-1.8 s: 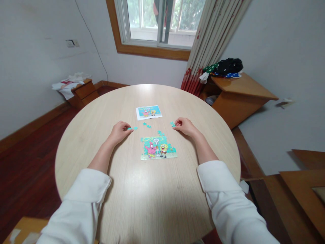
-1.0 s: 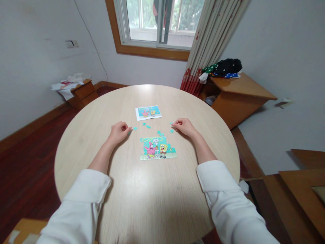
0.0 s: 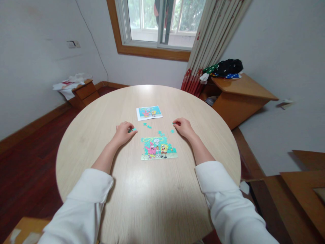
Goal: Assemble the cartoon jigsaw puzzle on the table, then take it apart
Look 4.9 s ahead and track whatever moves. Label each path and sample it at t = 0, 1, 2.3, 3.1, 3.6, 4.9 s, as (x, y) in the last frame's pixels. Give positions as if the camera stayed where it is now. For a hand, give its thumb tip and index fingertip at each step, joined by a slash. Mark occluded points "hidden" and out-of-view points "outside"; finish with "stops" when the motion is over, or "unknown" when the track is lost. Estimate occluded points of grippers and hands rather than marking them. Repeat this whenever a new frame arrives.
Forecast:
turquoise puzzle piece: (134, 129) (135, 128) (146, 136) (147, 138) stops
turquoise puzzle piece: (174, 124) (174, 124) (170, 133) (171, 136) stops
left hand: (136, 131)/(133, 130) (134, 128)/(134, 128) (147, 135)/(143, 136) (148, 140)/(143, 139) stops
right hand: (174, 125)/(172, 124) (174, 125)/(172, 124) (169, 134)/(171, 134) (170, 137)/(173, 137) stops

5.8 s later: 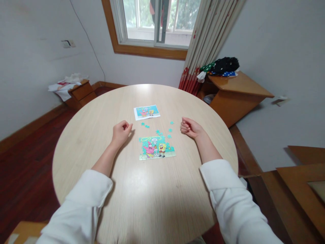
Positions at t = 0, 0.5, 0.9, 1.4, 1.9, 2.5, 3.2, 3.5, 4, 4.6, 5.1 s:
turquoise puzzle piece: (143, 124) (143, 124) (140, 127) (138, 129) (136, 131) (138, 128) (140, 148) (140, 151) stops
left hand: (131, 125)/(128, 130) (139, 129)/(143, 126) (139, 128)/(142, 130) (139, 130)/(139, 130) (138, 132)/(135, 131) (139, 130)/(137, 128) (142, 150)/(140, 148) (143, 153)/(140, 152) (143, 154)/(139, 153) (142, 154)/(138, 152) (143, 154)/(138, 149)

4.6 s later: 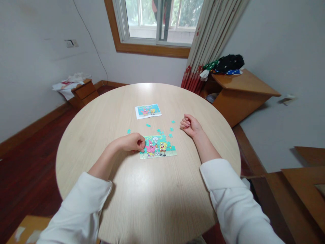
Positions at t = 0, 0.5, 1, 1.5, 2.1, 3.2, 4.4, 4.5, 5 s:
turquoise puzzle piece: (129, 131) (129, 131) (129, 131) (129, 131) (129, 131) (129, 131) (137, 141) (138, 141) (139, 144)
left hand: (143, 152)/(139, 151) (144, 152)/(139, 147) (140, 129)/(131, 132) (129, 128)/(127, 127) (129, 133)/(129, 131) (131, 133)/(128, 131) (138, 140)/(136, 140) (138, 141)/(136, 140) (140, 144)/(136, 144)
right hand: (183, 114)/(190, 120) (183, 114)/(189, 121) (183, 114)/(189, 121) (183, 114)/(189, 121) (181, 117)/(185, 122) (174, 124)/(173, 123) stops

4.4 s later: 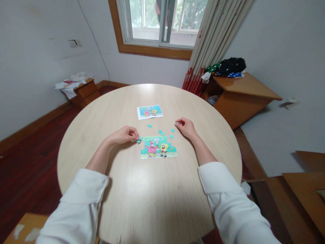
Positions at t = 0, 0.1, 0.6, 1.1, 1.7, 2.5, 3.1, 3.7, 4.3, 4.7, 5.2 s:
turquoise puzzle piece: (138, 141) (139, 142) (140, 145) (142, 146) stops
turquoise puzzle piece: (177, 123) (177, 123) (177, 123) (176, 123) (176, 123) (177, 123) (169, 122) (153, 130) (150, 133) (143, 139) (142, 143)
left hand: (139, 141)/(137, 140) (139, 141)/(137, 141) (141, 144)/(138, 144) (142, 146)/(139, 145) (143, 147)/(140, 144) (143, 148)/(138, 144) (145, 131)/(140, 132) (153, 135)/(153, 133) (151, 136)/(150, 134) (144, 140)/(142, 139) (145, 144)/(141, 142)
right hand: (176, 124)/(176, 123) (176, 124)/(176, 123) (176, 124)/(176, 123) (175, 124)/(176, 124) (175, 124)/(176, 124) (175, 122)/(177, 122) (169, 121)/(170, 117) (152, 134)/(155, 128) (150, 134)/(153, 130) (151, 135)/(153, 132) (151, 139)/(152, 138)

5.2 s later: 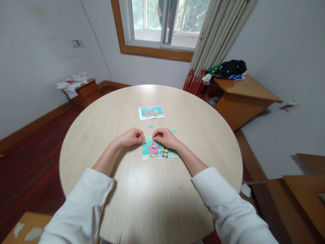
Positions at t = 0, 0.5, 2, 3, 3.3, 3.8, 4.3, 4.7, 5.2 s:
left hand: (146, 144)/(142, 142) (145, 144)/(142, 143) (143, 144)/(137, 142) (150, 146)/(144, 139) (150, 145)/(144, 139) (148, 135)/(140, 137) stops
right hand: (152, 139)/(154, 138) (152, 140)/(153, 139) (174, 128)/(174, 127) (174, 130)/(174, 128) (174, 129)/(174, 128) (174, 129)/(174, 126) (174, 128)/(175, 127) (175, 127)/(171, 125) (174, 129)/(173, 128)

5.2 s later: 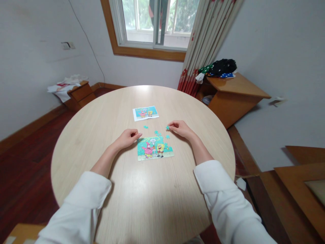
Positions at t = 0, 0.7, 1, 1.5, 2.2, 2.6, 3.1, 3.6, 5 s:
turquoise puzzle piece: (168, 127) (166, 140) (165, 141) (166, 142) (166, 140) (166, 140) (168, 126) (167, 128) (166, 128)
left hand: (141, 135)/(134, 139) (143, 141)/(134, 140) stops
right hand: (168, 128)/(167, 128) (166, 140)/(166, 140) (165, 142)/(166, 141) (165, 142)/(167, 141) (165, 142)/(167, 141) (165, 143)/(167, 141) (167, 124)/(169, 125) (167, 127)/(167, 128) (167, 128)/(166, 128)

